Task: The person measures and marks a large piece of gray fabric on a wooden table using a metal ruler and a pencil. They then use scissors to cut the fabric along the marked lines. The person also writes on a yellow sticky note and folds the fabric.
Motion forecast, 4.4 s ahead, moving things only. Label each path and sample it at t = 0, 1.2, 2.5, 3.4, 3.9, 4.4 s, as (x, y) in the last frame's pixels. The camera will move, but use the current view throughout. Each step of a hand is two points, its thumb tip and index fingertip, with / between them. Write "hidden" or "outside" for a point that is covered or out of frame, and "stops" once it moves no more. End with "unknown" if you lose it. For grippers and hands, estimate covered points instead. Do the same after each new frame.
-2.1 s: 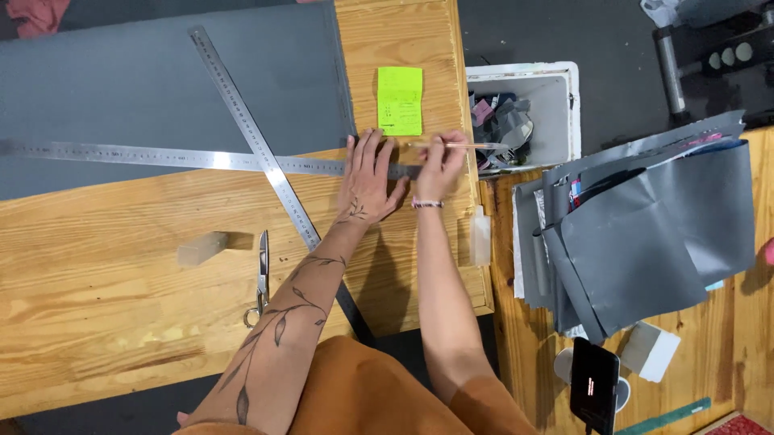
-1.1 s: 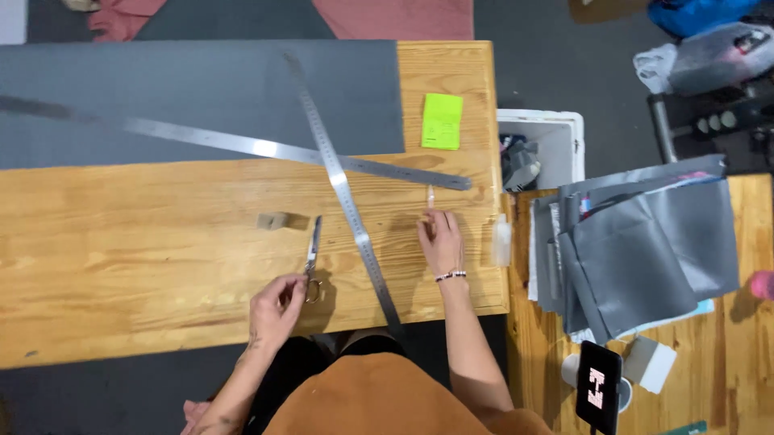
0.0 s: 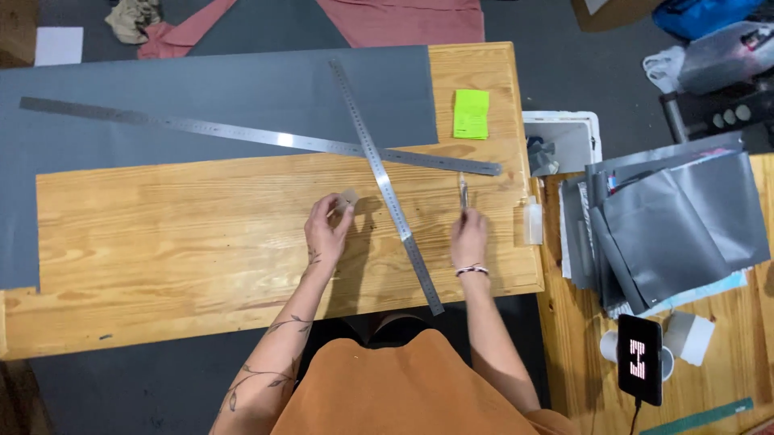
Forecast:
long metal ruler: (260, 137) (269, 140) (459, 107) (465, 114) (451, 106) (451, 106)
shorter metal ruler: (386, 187) (380, 176) (426, 154) (441, 155) stops
metal scissors: (466, 213) hidden (494, 230) stops
small translucent plastic container: (346, 199) (443, 215) stops
left hand: (351, 209)/(339, 195) (400, 208)/(376, 190) (426, 177)/(422, 158) (287, 169)/(285, 162) (225, 157)/(199, 132) (225, 161)/(201, 137)
right hand: (460, 223)/(464, 214) (434, 170)/(436, 154) (485, 260)/(498, 254) (509, 238)/(512, 238) (440, 135)/(455, 125) (330, 137)/(341, 134)

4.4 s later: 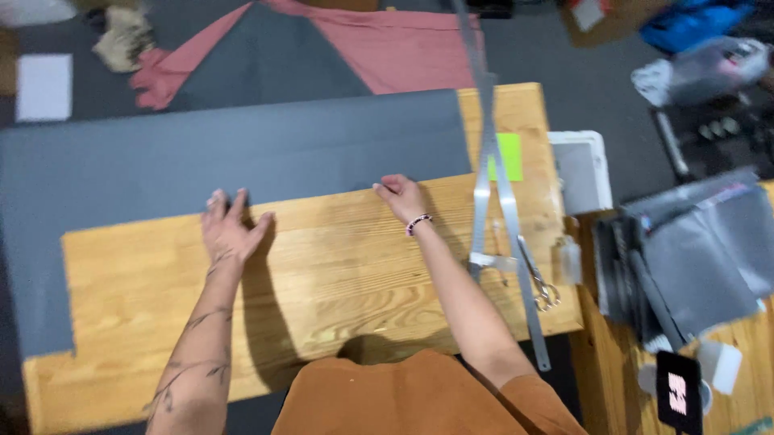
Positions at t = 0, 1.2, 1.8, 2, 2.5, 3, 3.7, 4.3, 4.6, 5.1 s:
large gray fabric sheet: (200, 155) (107, 185) outside outside outside outside (9, 262) (125, 246) (136, 265) (197, 244)
left hand: (270, 216)/(243, 191) (69, 333)/(59, 321) (132, 289)/(133, 279) (132, 281)/(135, 272) (96, 332)/(32, 312) outside (184, 308)/(189, 307) (46, 328)/(30, 330) (36, 334)/(59, 342) (41, 329)/(47, 332)
right hand: (375, 186)/(383, 180) (237, 218)/(229, 191) (172, 239)/(181, 237) (138, 248)/(155, 245) (106, 240)/(121, 233) (127, 119)/(152, 114) (265, 222)/(295, 213) (292, 264)/(297, 248) (340, 283)/(351, 260) (377, 300)/(385, 292)

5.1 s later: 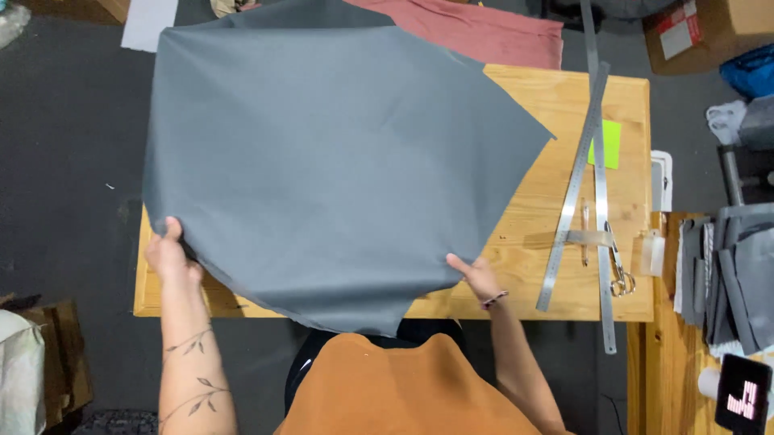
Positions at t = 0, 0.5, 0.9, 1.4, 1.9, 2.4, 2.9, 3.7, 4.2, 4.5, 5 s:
large gray fabric sheet: (333, 157) (341, 160) (335, 146) (335, 150) (343, 135) (337, 148) (326, 159) (324, 150) (329, 144) (358, 162) (358, 162)
left hand: (167, 215)/(167, 220) (195, 232)/(187, 242) (192, 234)/(177, 251) (192, 234)/(190, 241) (212, 219)/(213, 225) (210, 222)/(211, 227) (184, 228)/(179, 241) (183, 224)/(178, 244) (360, 249)/(352, 219) (410, 273)/(398, 230) (416, 272)/(397, 236)
right hand: (452, 260)/(457, 256) (491, 187)/(499, 194) (445, 182)/(464, 152) (445, 185)/(466, 152) (440, 263)/(453, 292) (446, 256)/(455, 267) (418, 291)/(427, 293) (412, 285)/(439, 295) (414, 284)/(427, 290) (432, 289)/(434, 291) (536, 283)/(557, 273)

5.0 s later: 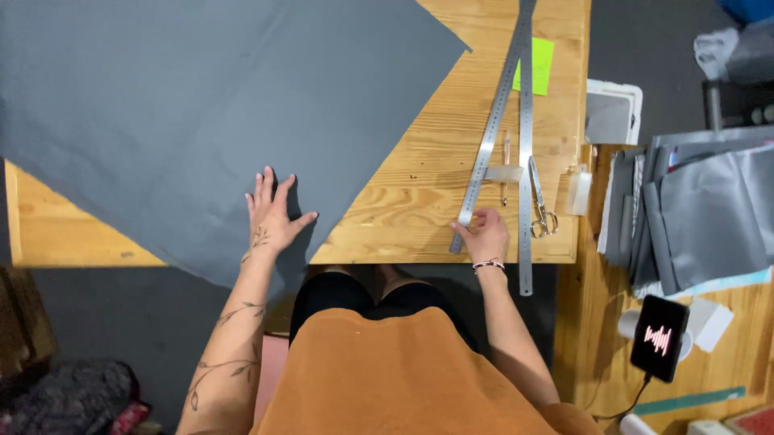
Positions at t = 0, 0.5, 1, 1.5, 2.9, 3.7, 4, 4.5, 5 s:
shorter metal ruler: (492, 121) (494, 113) (489, 110) (473, 118) (379, 135) (383, 137) stops
left hand: (316, 216)/(293, 178) (326, 223)/(308, 196) (323, 222)/(307, 196) (309, 235)/(309, 217) (335, 199)/(372, 149) (338, 208)/(378, 153) (339, 205)/(380, 149) stops
right hand: (452, 227)/(476, 215) (456, 230)/(471, 217) (457, 229)/(473, 211) (451, 234)/(460, 216) (324, 244)/(341, 226) (317, 252)/(333, 230) (322, 250)/(333, 233) (319, 262)/(330, 248) (322, 259)/(328, 247)

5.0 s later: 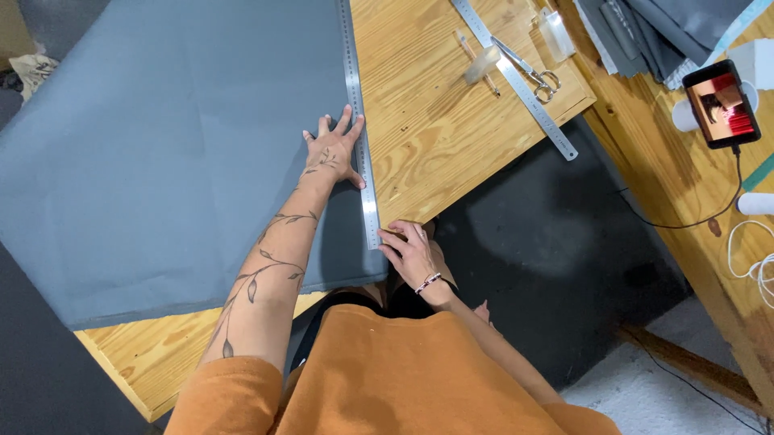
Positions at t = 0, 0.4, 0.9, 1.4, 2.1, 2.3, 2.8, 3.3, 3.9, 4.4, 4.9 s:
left hand: (361, 190)/(361, 118) (363, 190)/(358, 118) (362, 190)/(357, 119) (361, 190)/(356, 117) (363, 188)/(358, 117) (363, 189)/(358, 117) (363, 190)/(357, 117) (362, 190)/(357, 118) (363, 191)/(358, 118) (363, 190)/(357, 118) (367, 190)/(333, 150)
right hand: (379, 246)/(377, 233) (379, 247)/(377, 233) (380, 247)/(376, 234) (389, 243)/(384, 234) (376, 249)/(380, 235) (377, 245)/(381, 235) (377, 246)/(381, 237) (377, 248)/(381, 238) (377, 247)/(382, 239) (378, 244)/(382, 234) (384, 206)/(380, 201)

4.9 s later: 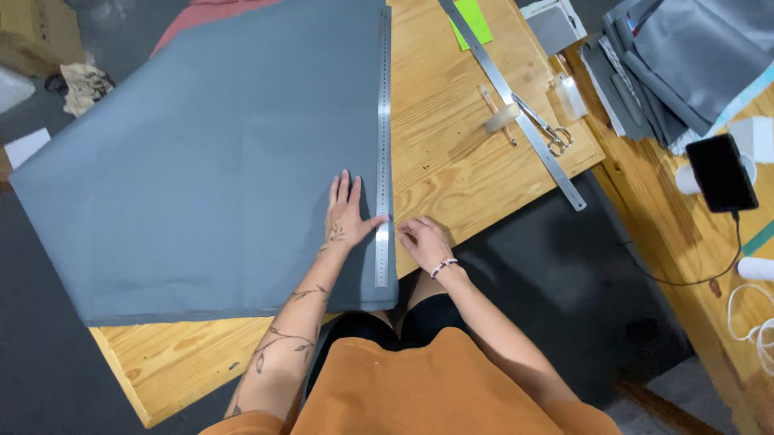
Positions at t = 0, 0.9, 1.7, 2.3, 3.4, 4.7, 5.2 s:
shorter metal ruler: (383, 145) (378, 178) (354, 76) (382, 74) (393, 71) (384, 60) (387, 55)
left hand: (388, 219)/(360, 180) (364, 257)/(326, 231) (319, 136)/(286, 115) (371, 82)/(329, 63) (409, 72)/(385, 36) (467, 77)/(461, 65) (455, 73)/(449, 62)
right hand: (401, 236)/(398, 230) (380, 197)/(373, 181) (374, 75)/(362, 66) (443, 89)/(429, 76) (482, 72)/(495, 50) (515, 114)/(507, 108) (526, 106)/(527, 101)

